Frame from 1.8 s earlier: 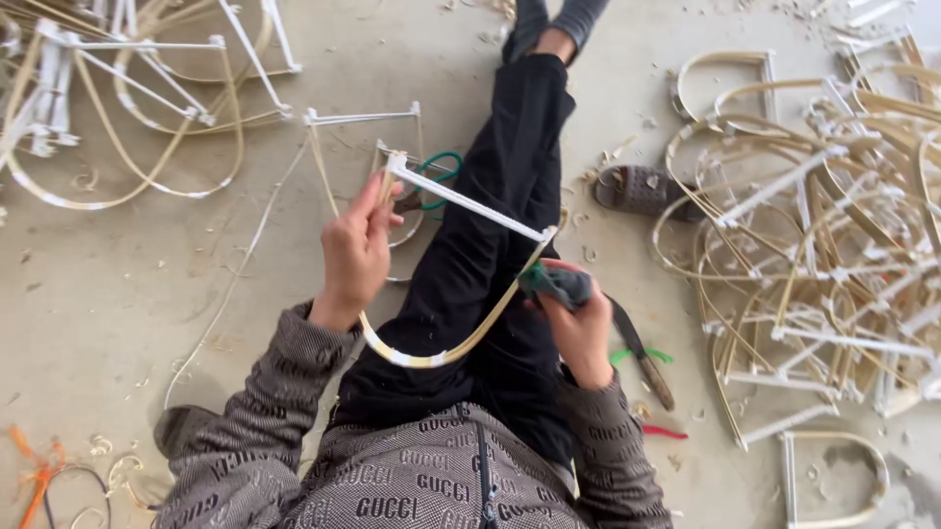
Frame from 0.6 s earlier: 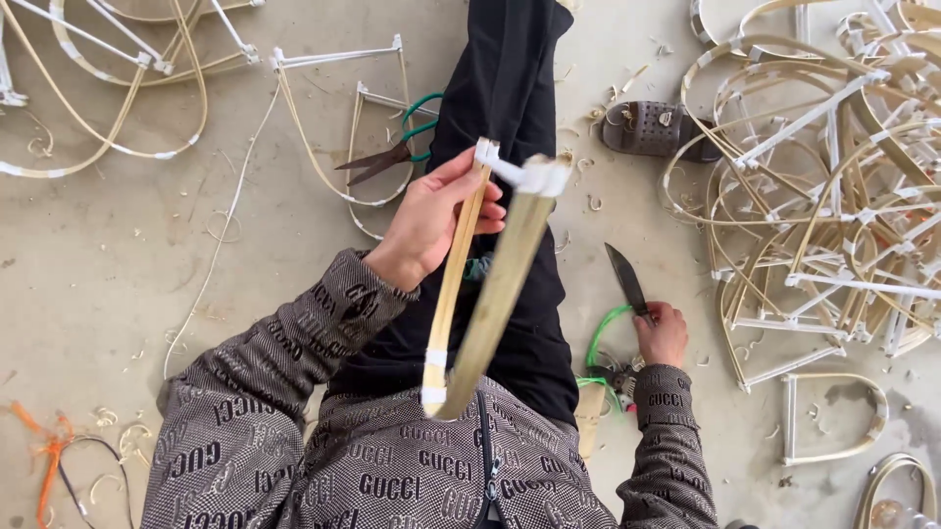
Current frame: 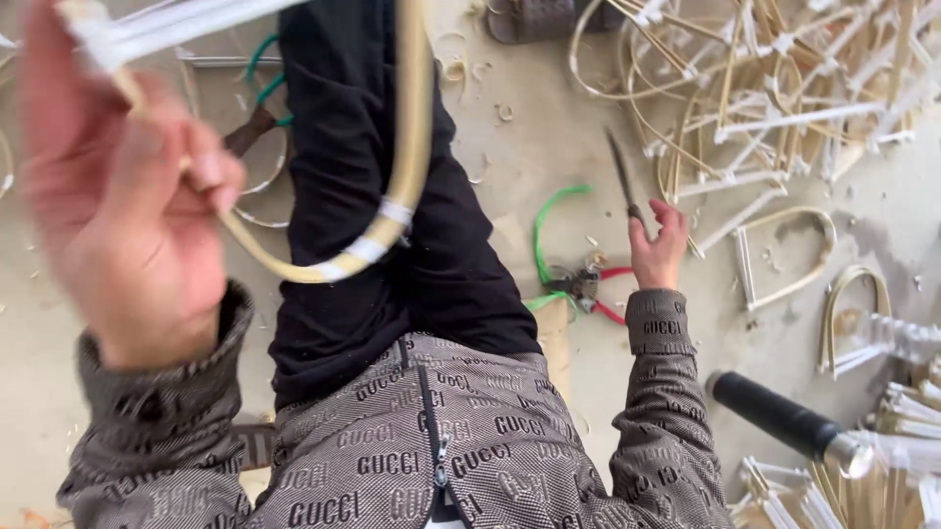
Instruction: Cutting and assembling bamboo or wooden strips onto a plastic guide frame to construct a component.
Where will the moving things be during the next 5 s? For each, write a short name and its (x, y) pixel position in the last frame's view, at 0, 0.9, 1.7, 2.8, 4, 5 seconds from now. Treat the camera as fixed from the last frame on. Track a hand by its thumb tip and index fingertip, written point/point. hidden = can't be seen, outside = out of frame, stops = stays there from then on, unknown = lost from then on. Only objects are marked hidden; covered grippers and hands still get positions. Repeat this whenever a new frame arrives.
U-shaped bamboo frame with white crossbar: (294, 118) (345, 254) (187, 478) (248, 449) (223, 416) (192, 239)
red-handled pruning shears: (585, 287) (600, 283) (385, 209) (395, 255) (412, 213) (354, 91)
wooden-handled knife: (628, 191) (522, 203) stops
left hand: (149, 128)/(74, 56) (413, 159)/(421, 141) (315, 237)/(337, 209) (352, 258)/(376, 233) (319, 243)/(342, 218) (176, 99)/(146, 28)
right hand: (634, 220)/(653, 205) (600, 303)/(622, 265) (451, 217)/(414, 171) (433, 269)/(406, 200) (400, 227)/(418, 214) (430, 267)/(456, 203)

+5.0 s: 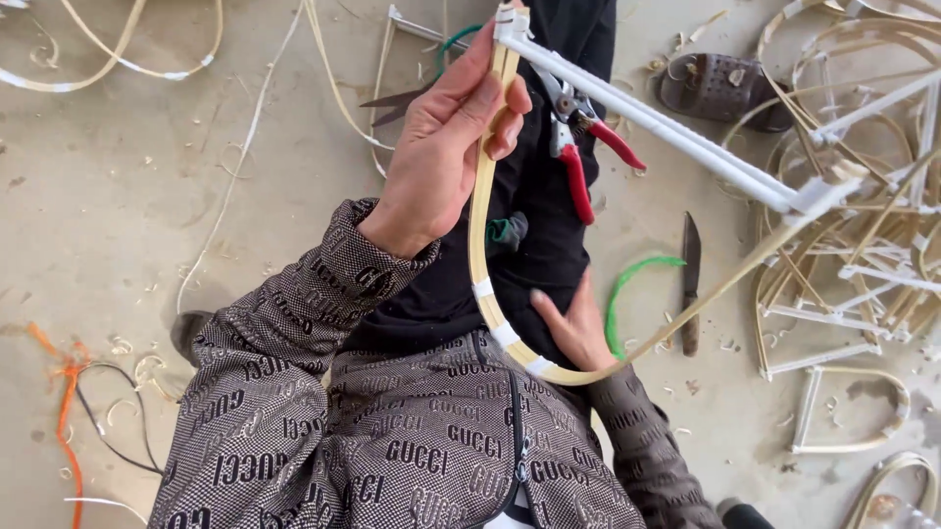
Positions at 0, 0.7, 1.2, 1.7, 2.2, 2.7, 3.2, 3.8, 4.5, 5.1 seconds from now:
U-shaped bamboo frame with white crossbar: (617, 220) (635, 230) (576, 252) (593, 318) (572, 304) (555, 309) (602, 195) (878, 376) stops
U-shaped bamboo frame with white crossbar: (368, 59) (368, 59) (368, 59) (368, 59) (368, 59) (368, 59) (368, 59) (310, 24) (171, 131) (401, 370)
gray and green work glove: (506, 232) (506, 232) (524, 250) (488, 323) (492, 346) (475, 366) (641, 293) (579, 280) (498, 319) (498, 319)
red-handled pruning shears: (570, 121) (570, 121) (570, 121) (570, 121) (570, 121) (570, 121) (570, 121) (570, 121) (578, 158) (635, 234)
left hand: (491, 85)/(500, 26) (470, 126)/(461, 50) (444, 124)/(446, 63) (496, 194)/(526, 147) (526, 162)/(549, 109) (545, 192)/(567, 143) (442, 89)/(421, 45) (273, 16)/outside outside (493, 219)/(519, 196)
right hand: (535, 294)/(578, 250) (584, 309)/(589, 269) (540, 248)/(543, 230) (501, 332)/(489, 321) (515, 356)/(502, 338) (489, 363)/(474, 345) (656, 275)/(646, 270) (583, 280)/(574, 253) (550, 189)/(600, 134) (616, 230)/(657, 184)

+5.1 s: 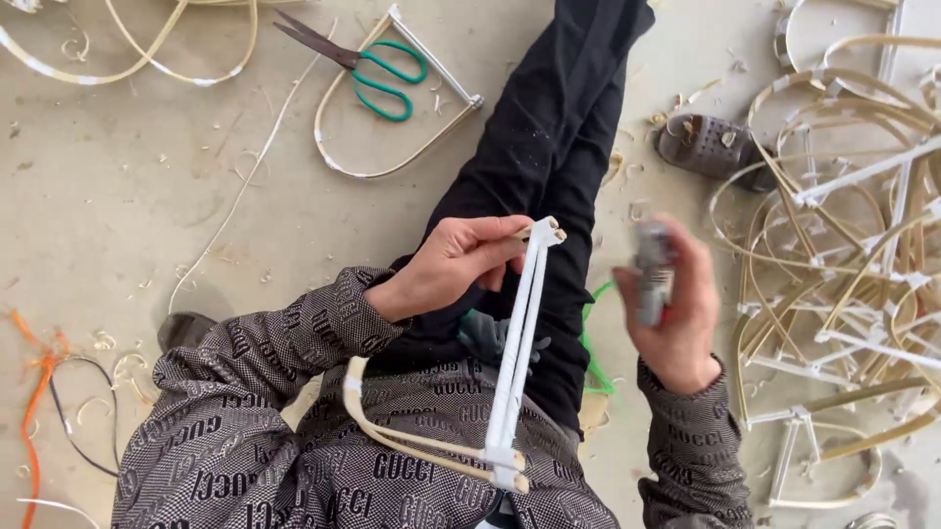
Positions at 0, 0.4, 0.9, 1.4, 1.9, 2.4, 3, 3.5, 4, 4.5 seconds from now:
U-shaped bamboo frame with white crossbar: (456, 375) (453, 405) (459, 408) (452, 405) (459, 399) (427, 345) (537, 221) (485, 362) (454, 372) (459, 378)
red-handled pruning shears: (651, 273) (629, 290) (583, 292) (572, 304) (567, 302) (534, 256) (638, 218) (575, 245) (755, 308) (597, 284)
left hand: (515, 246)/(540, 227) (522, 268)/(535, 254) (529, 275)/(545, 265) (516, 278)/(540, 258) (517, 284)/(541, 264) (489, 249)/(511, 233) (459, 256)/(467, 181) (512, 246)/(532, 204) (525, 250)/(549, 227) (517, 257)/(540, 239)
right hand: (628, 268)/(671, 229) (620, 295)/(640, 239) (603, 316)/(612, 248) (583, 338)/(583, 256) (557, 310)/(568, 280) (539, 263)/(543, 242) (575, 229)/(587, 202) (520, 261)/(528, 231) (683, 267)/(740, 244) (574, 294)/(597, 243)

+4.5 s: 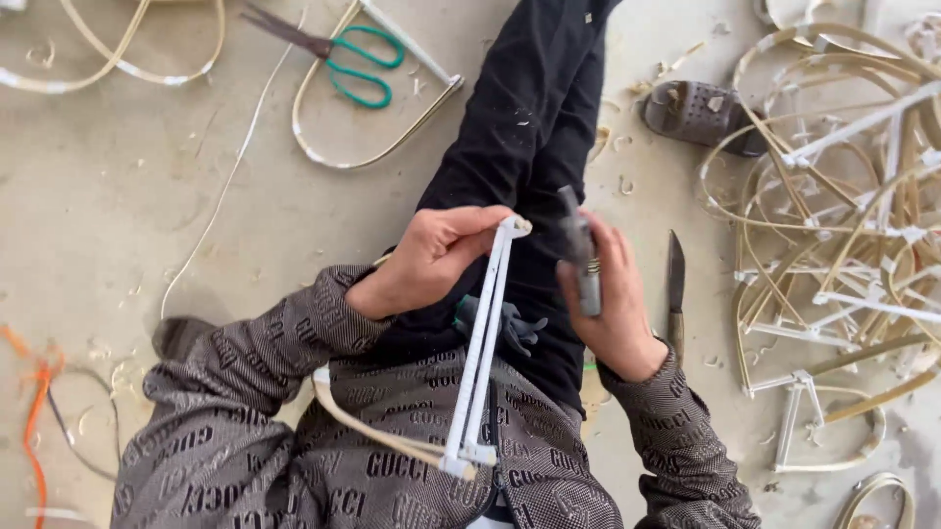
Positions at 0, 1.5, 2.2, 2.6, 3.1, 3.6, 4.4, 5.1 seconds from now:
U-shaped bamboo frame with white crossbar: (423, 367) (499, 139) (626, 242) (528, 165) (473, 168) (612, 231) (594, 235) (630, 248)
gray and green work glove: (497, 323) (497, 323) (497, 323) (497, 323) (524, 289) (575, 186) (519, 238) (650, 161)
red-handled pruning shears: (581, 257) (515, 200) stops
left hand: (496, 235)/(518, 215) (353, 68)/(360, 25) (510, 338)/(534, 310) (491, 261)/(512, 246) (462, 250)/(464, 225) (495, 283)/(512, 246) (481, 281)/(497, 245) (508, 290)/(528, 252)
right hand: (558, 269)/(577, 214) (577, 271)/(568, 203) (586, 235)/(575, 212) (549, 234)/(544, 201) (522, 307)/(522, 286) (549, 188)/(563, 181) (502, 237)/(501, 217) (641, 153)/(638, 140)

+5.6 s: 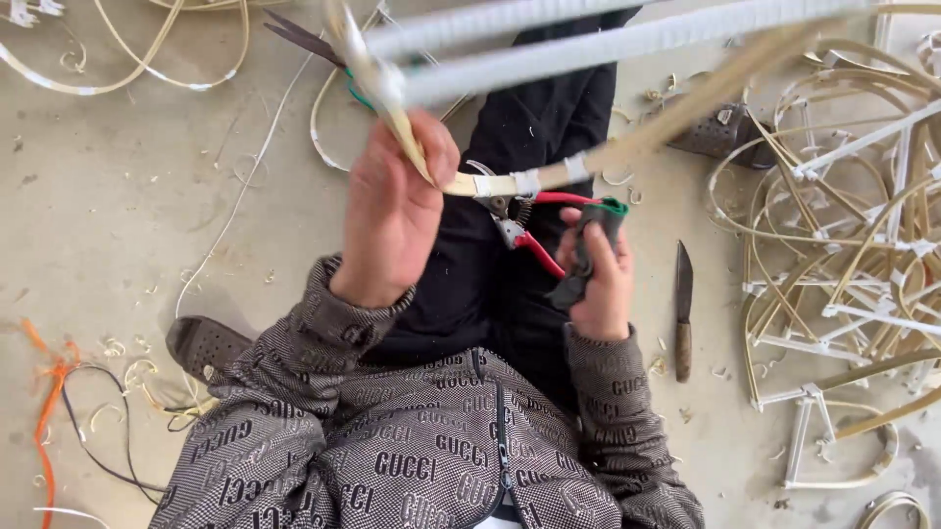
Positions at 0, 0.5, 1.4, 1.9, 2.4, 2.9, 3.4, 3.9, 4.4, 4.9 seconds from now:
U-shaped bamboo frame with white crossbar: (551, 88) (652, 208) (658, 168) (653, 158) (626, 166) (619, 205) (696, 159) hidden hidden hidden
U-shaped bamboo frame with white crossbar: (375, 103) (375, 103) (375, 103) (375, 103) (375, 103) (375, 103) (375, 103) (367, 84) (335, 82) (439, 102)
gray and green work glove: (591, 242) (565, 190) (554, 190) (555, 180) (569, 206) (585, 186) (757, 239) (618, 255) (493, 329) (493, 329)
green-handled scissors: (335, 56) (335, 56) (335, 56) (335, 56) (335, 56) (335, 56) (335, 56) (335, 56) (335, 49) (320, 131)
left hand: (381, 157)/(429, 157) (511, 286)/(512, 272) (538, 243)/(549, 250) (528, 246)/(537, 260) (518, 243)/(527, 260) (519, 272)/(526, 287) (426, 171)/(435, 133) (334, 113)/(305, 78) (272, 83)/(270, 48) (322, 123)/(338, 91)
right hand: (590, 228)/(574, 217) (548, 179)/(544, 188) (547, 186)/(545, 186) (532, 184)/(532, 184) (547, 202)/(552, 198) (562, 189)/(563, 188) (774, 224)/(749, 218) (598, 248)/(590, 226) (489, 304)/(485, 250) (522, 242)/(527, 190)

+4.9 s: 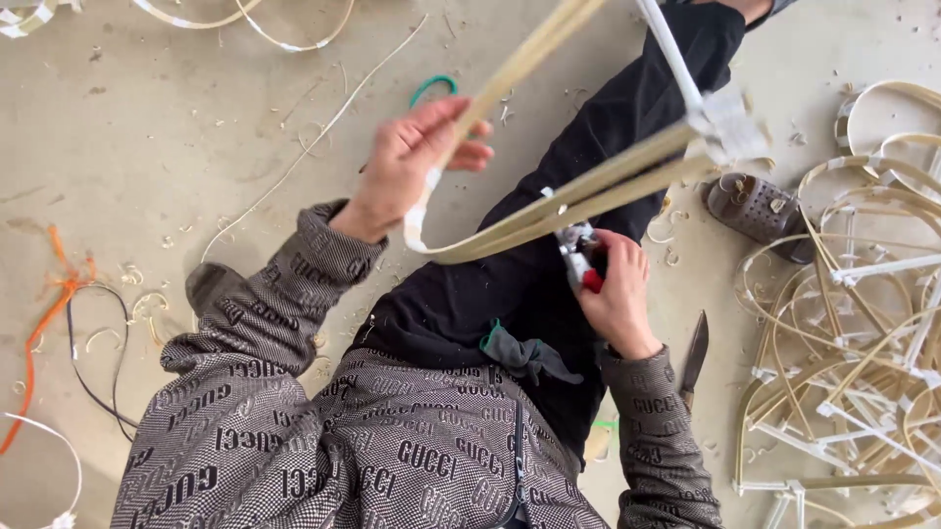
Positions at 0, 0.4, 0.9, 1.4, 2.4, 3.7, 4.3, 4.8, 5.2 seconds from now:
U-shaped bamboo frame with white crossbar: (573, 132) (598, 187) (525, 289) (544, 369) (522, 394) (505, 350) (786, 251) (586, 361) (525, 369)
red-handled pruning shears: (581, 257) (728, 262) (638, 250) (677, 325) (691, 354) (577, 297) (678, 265) (645, 284) (805, 346)
left hand: (452, 121)/(474, 95) (527, 233)/(546, 215) (581, 251)/(602, 225) (593, 281)/(620, 267) (583, 299)/(603, 295) (552, 278)/(577, 262) (569, 306)/(603, 234) (605, 270)/(623, 242) (595, 276)/(620, 262)
right hand: (581, 278)/(601, 230) (665, 262)/(683, 243) (584, 259)/(600, 232) (663, 319)/(690, 294) (640, 343)/(643, 323) (578, 306)/(590, 279) (619, 266)/(625, 254) (580, 280)/(585, 264) (711, 304)/(764, 279)

